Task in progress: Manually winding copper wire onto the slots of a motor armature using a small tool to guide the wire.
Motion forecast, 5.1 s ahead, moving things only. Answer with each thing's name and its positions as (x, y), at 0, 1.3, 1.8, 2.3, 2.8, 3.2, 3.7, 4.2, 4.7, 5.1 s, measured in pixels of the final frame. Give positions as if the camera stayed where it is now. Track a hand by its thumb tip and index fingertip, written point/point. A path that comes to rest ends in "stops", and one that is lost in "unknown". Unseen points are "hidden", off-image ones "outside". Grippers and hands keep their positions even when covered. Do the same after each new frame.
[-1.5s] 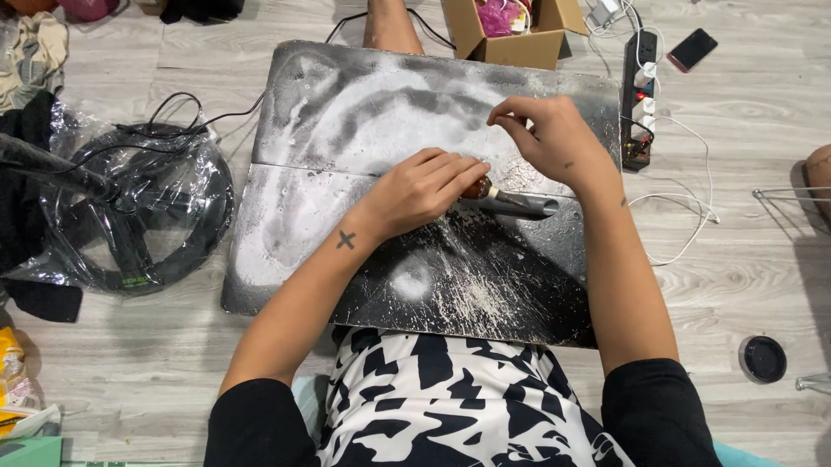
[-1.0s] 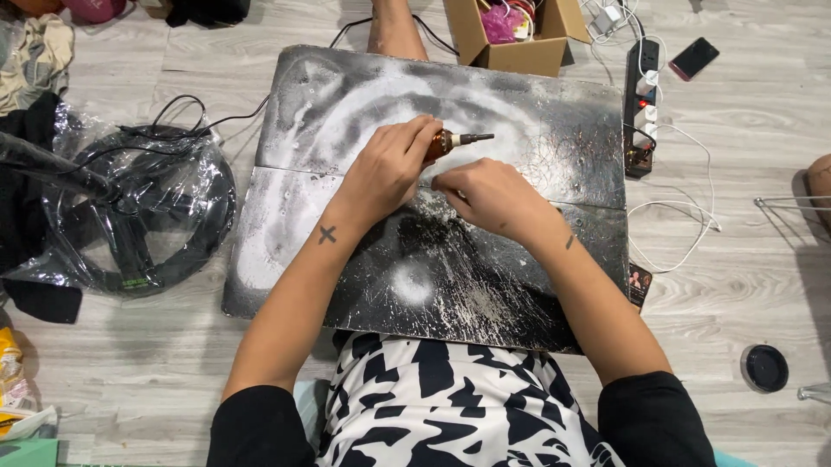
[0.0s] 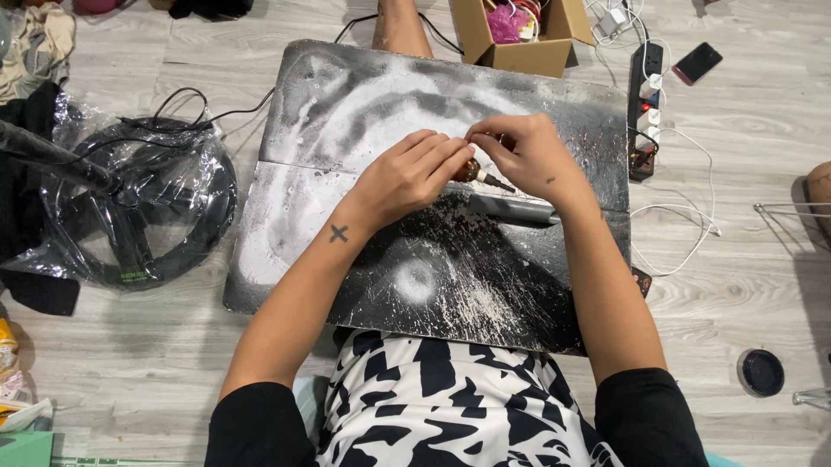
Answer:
copper-wound motor armature: (465, 170) (456, 164) (442, 143) (457, 168) (447, 149) (443, 154) (450, 152) (450, 159) (453, 160) (432, 141)
left hand: (455, 158)/(471, 141) (447, 156)/(456, 139) (437, 141)/(448, 116) (448, 161)/(460, 141) (451, 150)/(456, 125) (437, 150)/(446, 130) (452, 155)/(459, 129) (448, 156)/(454, 133) (451, 157)/(460, 134) (418, 144)/(434, 118)
right hand: (481, 134)/(469, 135) (481, 137)/(478, 139) (465, 162)/(459, 167) (476, 154)/(472, 149) (467, 164)/(456, 162) (469, 165)/(462, 166) (483, 157)/(465, 154) (475, 141)/(467, 141) (468, 146)/(453, 153) (456, 175)/(449, 176)

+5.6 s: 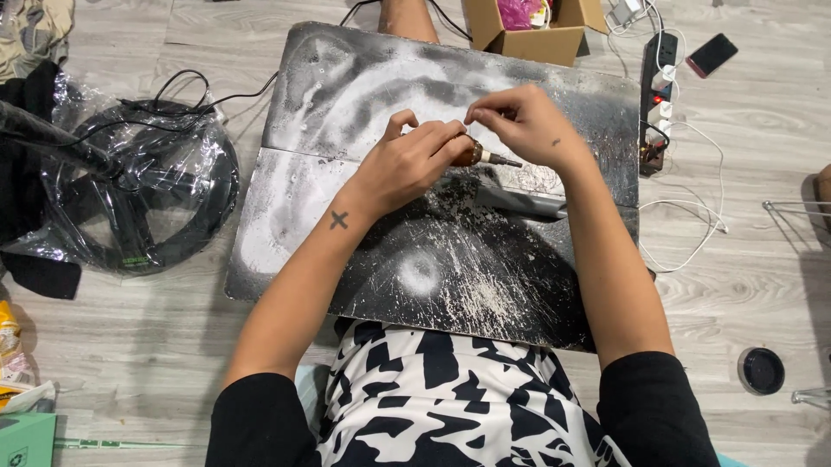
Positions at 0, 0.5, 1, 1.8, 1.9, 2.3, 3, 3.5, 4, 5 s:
copper-wound motor armature: (464, 152) (439, 123) (457, 147) (442, 135) (447, 141) (457, 145) (459, 145) stops
left hand: (455, 148)/(468, 136) (440, 131)/(446, 99) (444, 141)/(464, 105) (426, 135)/(446, 104) (433, 131)/(452, 103) (451, 144)/(467, 121) (446, 141)/(457, 120) (451, 145)/(471, 125) (456, 147)/(467, 120) (456, 138)/(461, 112)
right hand: (477, 115)/(469, 115) (464, 155)/(452, 156) (486, 123)/(476, 120) (465, 148)/(454, 148) (474, 125)/(464, 124) (472, 129)/(459, 127) (479, 124)/(467, 120) (475, 120)/(468, 122) (472, 171)/(469, 178) (472, 178)/(466, 183)

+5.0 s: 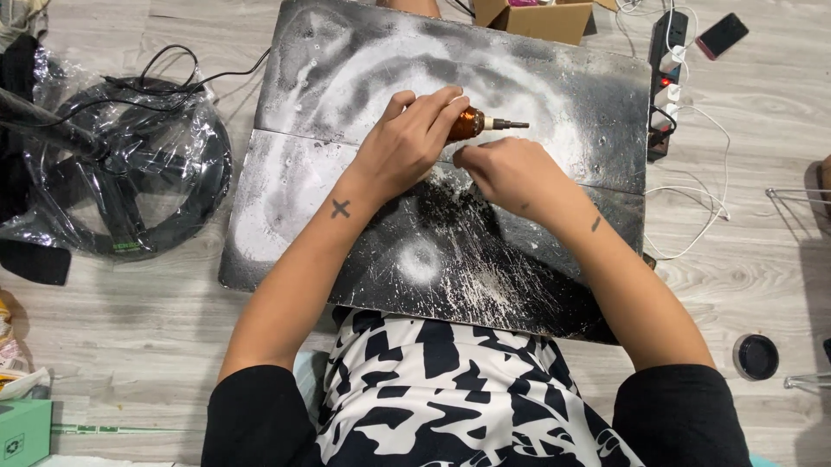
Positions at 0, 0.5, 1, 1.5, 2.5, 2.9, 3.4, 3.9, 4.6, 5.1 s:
copper-wound motor armature: (465, 123) (475, 141) (469, 125) (480, 150) (471, 125) (477, 139) (479, 146) (475, 134) stops
gray plastic tube: (521, 194) (521, 194) (521, 194) (521, 194) (521, 194) (521, 194) (521, 194) (521, 194) (521, 194) (481, 209)
left hand: (457, 120)/(463, 92) (459, 125)/(480, 97) (454, 118)/(467, 93) (464, 134)/(482, 110) (463, 120)/(460, 112) (467, 133)/(462, 132) (468, 141)/(464, 139) (465, 130)/(459, 131) (465, 135)/(463, 136) (462, 133)/(453, 137)
right hand: (473, 163)/(466, 168) (499, 121)/(497, 127) (480, 162)/(469, 162) (506, 97)/(492, 99) (483, 181)/(471, 180) (494, 125)/(484, 134) (506, 113)/(497, 118) (497, 168)/(493, 175) (509, 152)/(499, 158) (490, 188)/(476, 186)

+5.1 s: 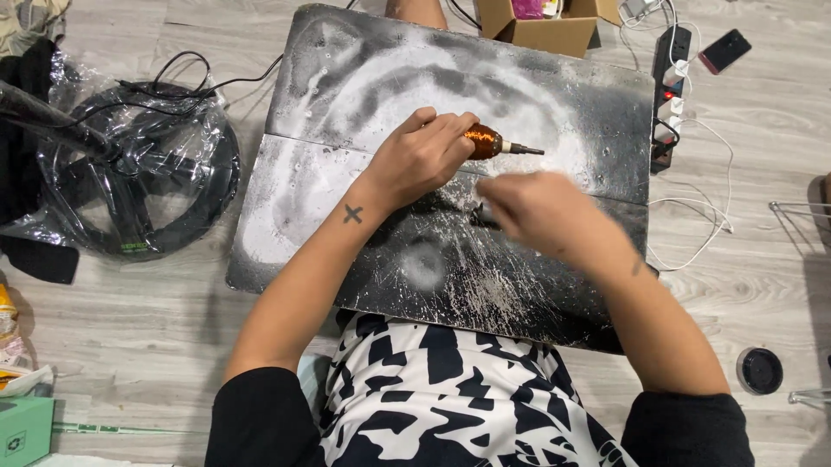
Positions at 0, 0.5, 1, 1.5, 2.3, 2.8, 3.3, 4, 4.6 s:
copper-wound motor armature: (479, 141) (476, 135) (481, 155) (482, 156) (466, 131) (485, 159) (482, 162) (473, 146) (489, 172)
gray plastic tube: (488, 214) (526, 271) (513, 346) stops
left hand: (470, 139)/(461, 143) (471, 132)/(460, 137) (472, 150)/(468, 150) (475, 155)/(469, 151) (464, 136)/(454, 131) (476, 157)/(476, 154) (472, 147)/(490, 134) (463, 140)/(473, 123) (471, 158)/(499, 151)
right hand: (497, 194)/(483, 192) (490, 180)/(482, 175) (509, 131)/(495, 125) (508, 118)/(496, 122) (480, 193)/(470, 194) (506, 125)/(494, 124) (514, 139)/(498, 139) (492, 170)/(491, 173) (532, 114)/(525, 111)

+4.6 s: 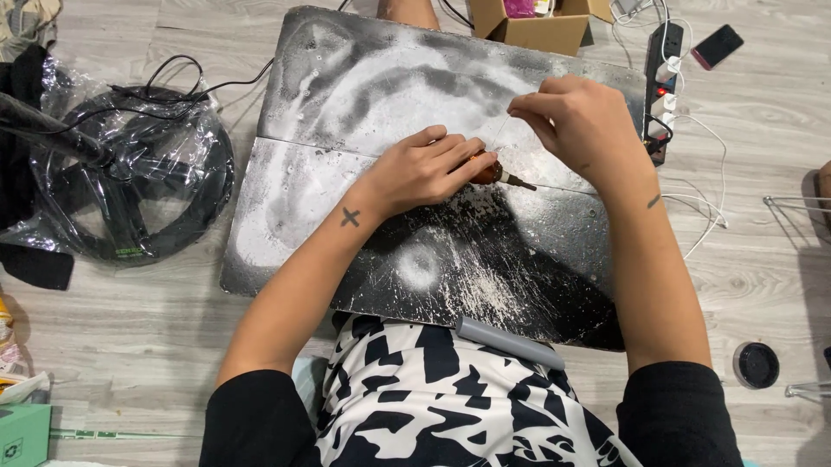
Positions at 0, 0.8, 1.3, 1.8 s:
copper-wound motor armature: (482, 170) (467, 136) (475, 152) (487, 178)
left hand: (464, 156)/(491, 149) (459, 133)/(467, 106) (462, 149)/(473, 138) (475, 166)/(497, 156)
right hand: (523, 111)/(516, 108) (473, 181)/(470, 178) (505, 127)/(505, 127) (514, 106)/(515, 100)

